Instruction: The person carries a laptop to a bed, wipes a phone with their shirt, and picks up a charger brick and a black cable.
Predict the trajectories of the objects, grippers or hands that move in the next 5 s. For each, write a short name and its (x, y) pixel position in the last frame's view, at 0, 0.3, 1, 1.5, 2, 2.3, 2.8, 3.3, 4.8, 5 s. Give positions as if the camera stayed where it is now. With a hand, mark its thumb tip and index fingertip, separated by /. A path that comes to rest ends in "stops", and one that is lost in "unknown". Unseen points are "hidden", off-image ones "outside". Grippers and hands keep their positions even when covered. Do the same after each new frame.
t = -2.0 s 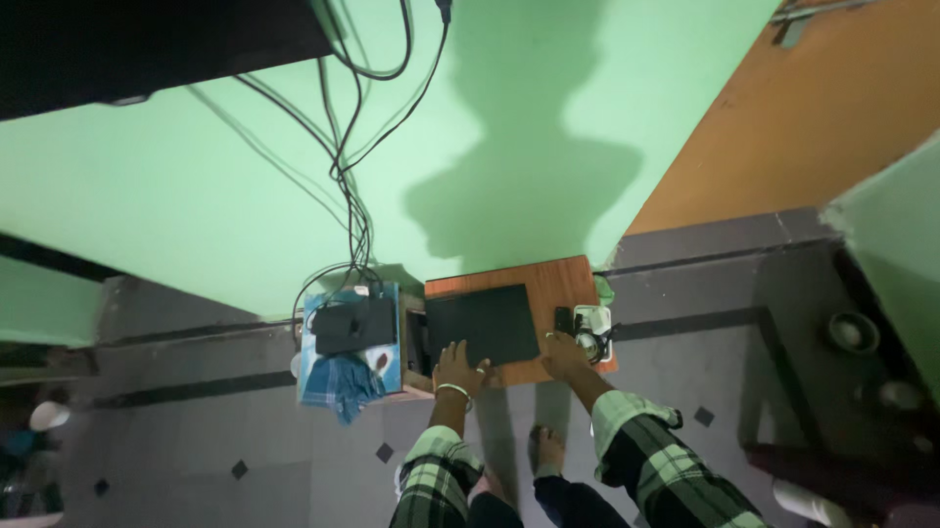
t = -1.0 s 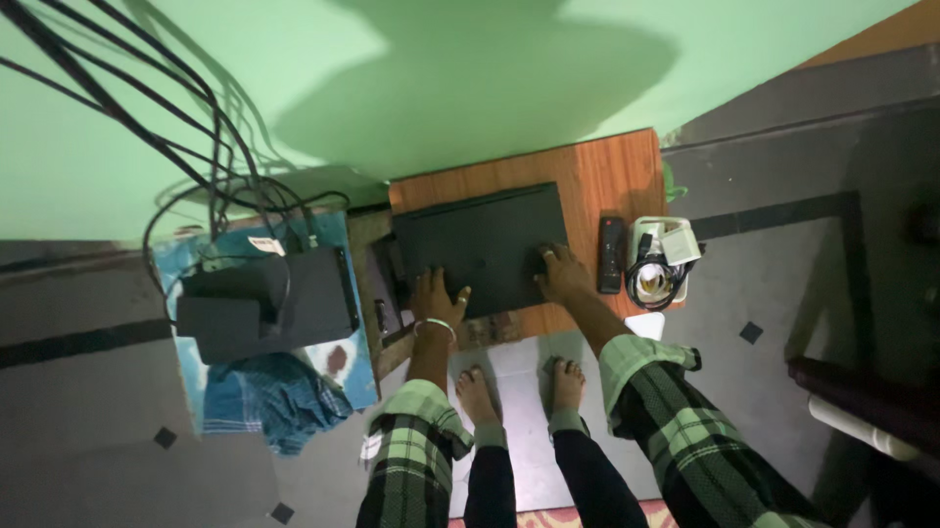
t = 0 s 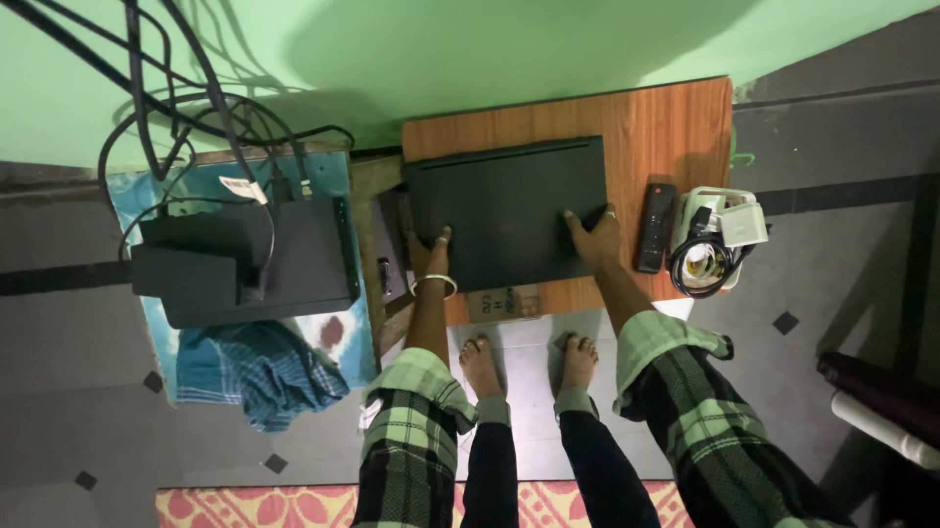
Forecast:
black laptop: (508, 214) (504, 219) (515, 254) (606, 401) outside outside outside outside outside hidden
left hand: (449, 232)/(409, 235) (436, 222)/(401, 226) (419, 236)/(402, 245) (462, 315)/(433, 303) outside/(669, 453) outside outside outside outside outside
right hand: (566, 216)/(600, 208) (566, 208)/(600, 206) (604, 226)/(632, 232) (718, 309)/(745, 307) outside outside outside outside outside outside

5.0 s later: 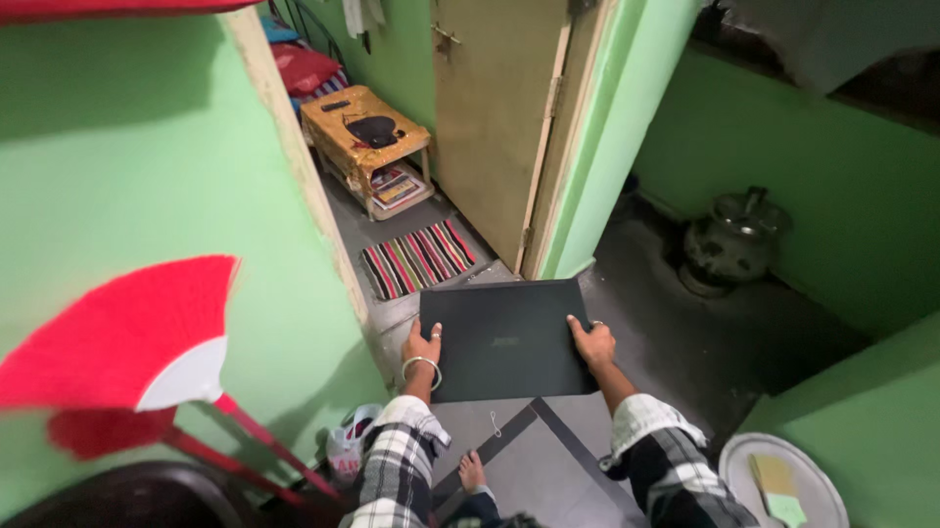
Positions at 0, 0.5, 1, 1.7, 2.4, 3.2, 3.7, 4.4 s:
black laptop: (505, 340) (460, 270) (402, 230) (344, 162) (322, 137) (298, 123) (281, 121) (277, 111)
left hand: (438, 326)/(417, 317) (395, 235)/(370, 235) (326, 187)/(317, 207) (276, 106)/(267, 126) (263, 87)/(258, 100) (249, 79)/(241, 89) (236, 86)/(224, 92) (239, 72)/(233, 80)
right hand: (569, 317)/(595, 323) (507, 227)/(529, 243) (433, 162)/(455, 170) (356, 93)/(376, 106) (328, 73)/(349, 85) (304, 64)/(319, 77) (285, 63)/(302, 73) (286, 63)/(301, 73)

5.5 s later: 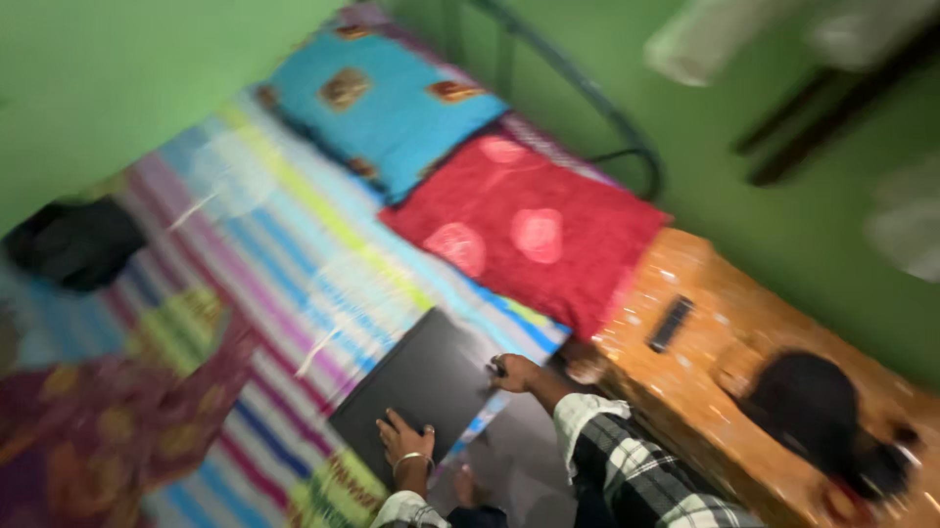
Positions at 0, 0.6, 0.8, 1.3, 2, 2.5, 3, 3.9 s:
black laptop: (419, 395) (343, 351) stops
black beanie: (801, 406) (801, 406) (801, 406) (801, 406) (801, 406) (595, 351) (617, 354) (644, 369)
eyeglasses: (620, 331) (620, 331) (620, 331) (643, 361) (701, 378) (748, 381) (757, 389) (785, 406)
left hand: (429, 422)/(382, 404) (575, 363)/(568, 333) (600, 364)/(594, 334) (610, 357)/(613, 356) (672, 373)/(678, 369) (631, 357)/(619, 325) (623, 344)/(617, 334) (647, 343)/(646, 326)
right hand: (488, 385)/(491, 369) (622, 369)/(634, 360) (649, 382)/(658, 376) (639, 373)/(680, 352) (675, 396)/(708, 371) (730, 388)/(737, 390) (733, 393)/(757, 385) (678, 400)/(687, 392)

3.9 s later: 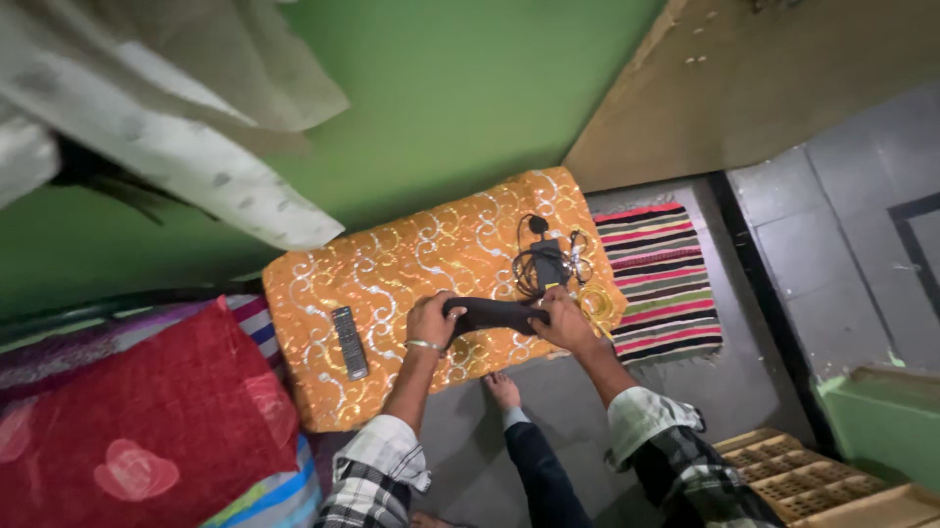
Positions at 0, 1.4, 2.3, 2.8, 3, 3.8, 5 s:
black laptop: outside outside outside (458, 450) (466, 443) (437, 483) (356, 459)
black beanie: (492, 315) outside (80, 521) stops
left hand: (464, 310)/(451, 294) (399, 385)/(414, 380) outside outside outside outside (332, 442)/(317, 433)
right hand: (532, 323)/(535, 307) (438, 460)/(424, 439) (480, 497)/(483, 480) (457, 411)/(446, 368) (471, 381)/(472, 356) (434, 373)/(463, 346) (461, 337)/(475, 342)

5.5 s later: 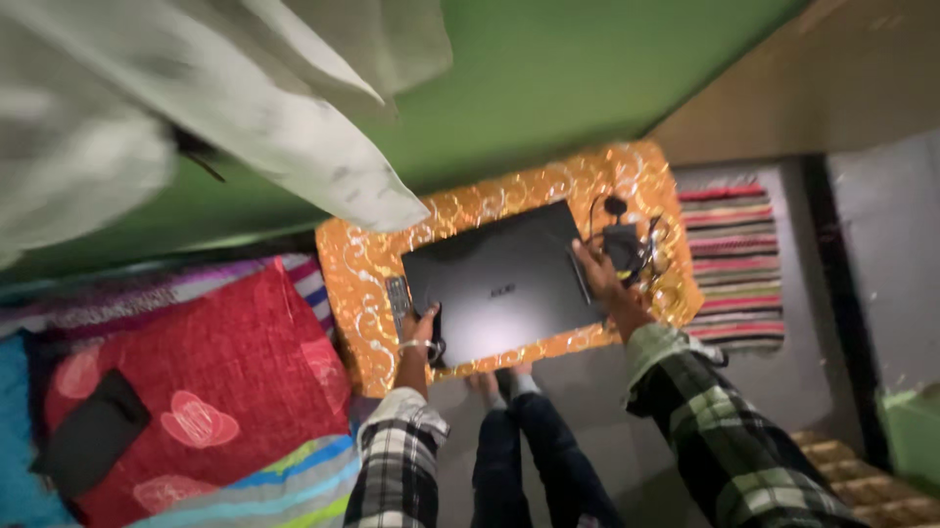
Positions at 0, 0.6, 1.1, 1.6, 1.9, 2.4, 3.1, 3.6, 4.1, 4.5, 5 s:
black laptop: (499, 283) (512, 229) (518, 228) (532, 232) (641, 201) (641, 201) (641, 201) hidden hidden hidden hidden
remote control with grey buttons: (398, 301) (409, 281) (401, 292) (401, 292) (401, 292) (401, 292) hidden hidden hidden hidden hidden
left hand: (438, 300)/(413, 302) (456, 270)/(431, 262) (457, 276)/(429, 262) (460, 303)/(420, 282) (452, 319)/(430, 277) (451, 282)/(438, 218) (612, 111)/(639, 54) (932, 204)/outside outside outside outside
right hand: (578, 245)/(571, 248) (568, 238)/(565, 242) (561, 251)/(568, 251) (550, 288)/(572, 271) (529, 304)/(545, 277) (547, 276)/(558, 234) (724, 143)/(755, 111) outside outside outside outside

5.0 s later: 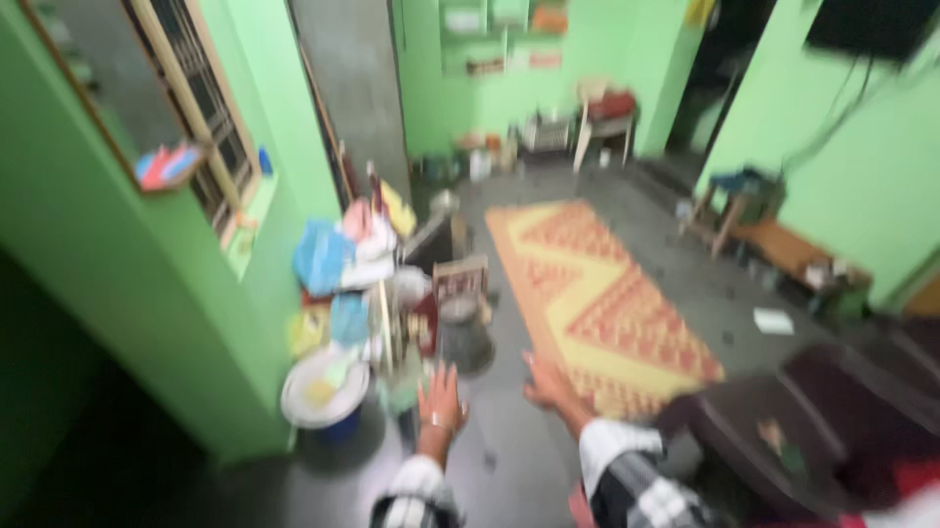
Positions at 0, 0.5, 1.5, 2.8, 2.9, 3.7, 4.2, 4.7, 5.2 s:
left hand: (466, 402)/(452, 362) (479, 310)/(476, 280) (611, 214)/(620, 196) (732, 166)/(742, 154) (740, 163)/(751, 151) (770, 164)/(784, 152) (785, 156)/(797, 146) (779, 158)/(794, 148) (768, 168)/(781, 160)
right hand: (522, 384)/(528, 345) (518, 297)/(527, 273) (655, 221)/(672, 208) (769, 171)/(790, 159) (782, 166)/(803, 154) (810, 172)/(830, 165) (820, 168)/(839, 162) (824, 162)/(843, 156) (814, 175)/(829, 172)

